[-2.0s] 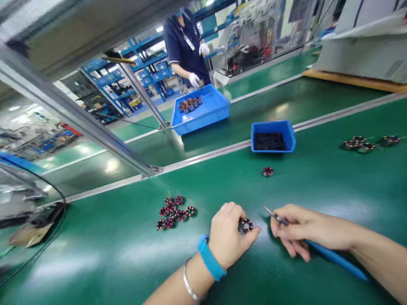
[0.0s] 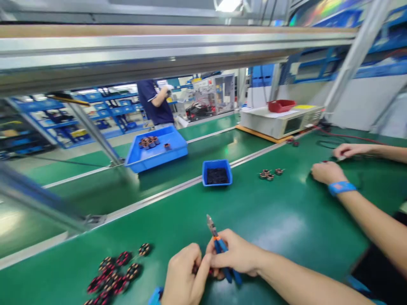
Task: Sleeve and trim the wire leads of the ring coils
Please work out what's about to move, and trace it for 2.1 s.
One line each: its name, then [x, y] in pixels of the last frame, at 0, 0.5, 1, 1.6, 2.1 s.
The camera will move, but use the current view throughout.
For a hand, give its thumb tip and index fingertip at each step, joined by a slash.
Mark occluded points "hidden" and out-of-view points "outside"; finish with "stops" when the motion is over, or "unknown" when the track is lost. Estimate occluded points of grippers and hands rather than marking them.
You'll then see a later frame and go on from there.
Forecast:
blue-handled cutting pliers: [219, 246] [220, 241] [222, 236] [223, 231] [231, 218]
red-wound ring coil: [207, 254] [204, 257] [204, 245] [205, 249] [214, 263]
left hand: [206, 249]/[197, 273] [207, 242]/[196, 263] [223, 263]/[206, 239] [217, 263]/[207, 239] [228, 286]/[215, 249]
right hand: [194, 265]/[208, 259] [203, 247]/[210, 249] [205, 238]/[209, 240] [204, 241]/[212, 236] [212, 223]/[221, 224]

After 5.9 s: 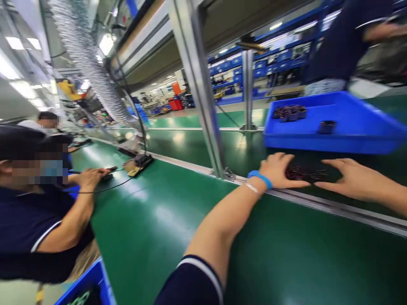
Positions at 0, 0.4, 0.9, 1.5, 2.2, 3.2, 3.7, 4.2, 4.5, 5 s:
bunch of ring coils: [308, 175] [310, 213] stops
left hand: [308, 183]/[296, 159] outside/[390, 278] outside outside/[381, 300] outside outside unknown

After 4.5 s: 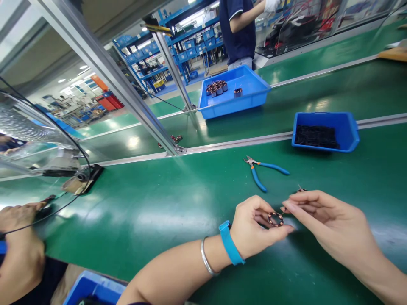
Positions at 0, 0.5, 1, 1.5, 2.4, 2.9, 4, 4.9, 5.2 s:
copper-wound ring coil: [275, 219] [276, 221] [278, 223] [280, 227] [268, 211] hidden [255, 191] stops
copper-wound ring coil: [302, 210] [302, 210] [302, 210] [302, 210] [302, 210] [302, 210] [282, 226] stops
left hand: [314, 242]/[271, 218] [315, 245]/[272, 220] [317, 249]/[274, 223] [317, 257]/[278, 228] [281, 221]/[272, 209] [304, 204]/[309, 185] [314, 250]/[276, 225] [307, 247]/[276, 227] [307, 247]/[275, 227]
right hand: [284, 205]/[288, 203] [283, 208]/[280, 203] [298, 208]/[287, 201] [299, 224]/[288, 229] [314, 200]/[305, 199] [335, 172]/[330, 170] [295, 210]/[288, 204] [296, 212]/[289, 206] [297, 214]/[293, 209]

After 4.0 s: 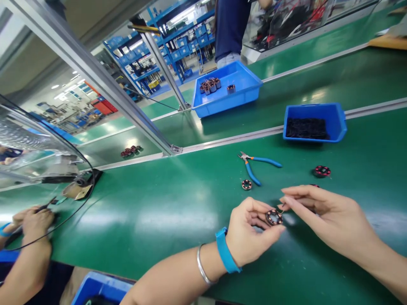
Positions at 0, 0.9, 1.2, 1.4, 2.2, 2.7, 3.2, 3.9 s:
right hand: [282, 201]/[279, 196] [283, 203]/[280, 198] [284, 204]/[283, 201] [283, 203]/[283, 199] [282, 205]/[282, 201] [281, 206]/[282, 202] [283, 204]/[284, 202] [293, 212]/[277, 207]

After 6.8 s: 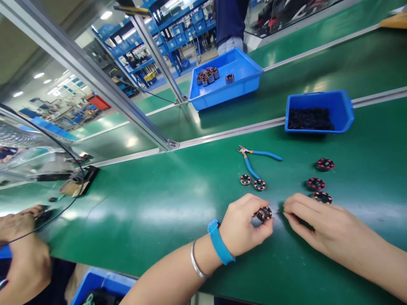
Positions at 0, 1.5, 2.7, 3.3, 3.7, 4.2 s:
copper-wound ring coil: [264, 213] [266, 201] [255, 189] stops
copper-wound ring coil: [322, 198] [322, 198] [286, 224] stops
left hand: [271, 220]/[274, 209] [273, 203]/[271, 196] [300, 233]/[289, 223] [300, 230]/[289, 220] stops
right hand: [286, 213]/[286, 222] [301, 177]/[289, 166] [305, 206]/[300, 213] [299, 209]/[299, 216] [298, 210]/[298, 219] [304, 207]/[298, 214]

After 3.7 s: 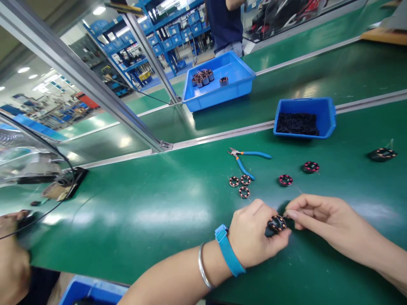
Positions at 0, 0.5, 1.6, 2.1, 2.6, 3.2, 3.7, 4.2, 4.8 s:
copper-wound ring coil: [277, 223] [277, 223] [280, 227] [281, 225] [282, 224] [281, 223] hidden hidden [254, 192]
red-wound ring coil: [286, 180] [286, 180] [286, 180] [286, 180] [286, 180] [286, 180] [286, 180] [286, 180] [280, 233]
left hand: [287, 231]/[278, 222] [288, 230]/[280, 221] [287, 236]/[282, 221] [287, 236]/[282, 213] [288, 235]/[283, 213] [286, 232]/[281, 211] [291, 193]/[281, 181] [301, 235]/[285, 193] [294, 247]/[283, 233]
right hand: [284, 212]/[285, 220] [290, 210]/[286, 216] [283, 217]/[283, 229] [290, 216]/[287, 227] [294, 218]/[282, 222] [289, 225]/[275, 226] [289, 119]/[291, 119] [292, 112]/[293, 123] unknown

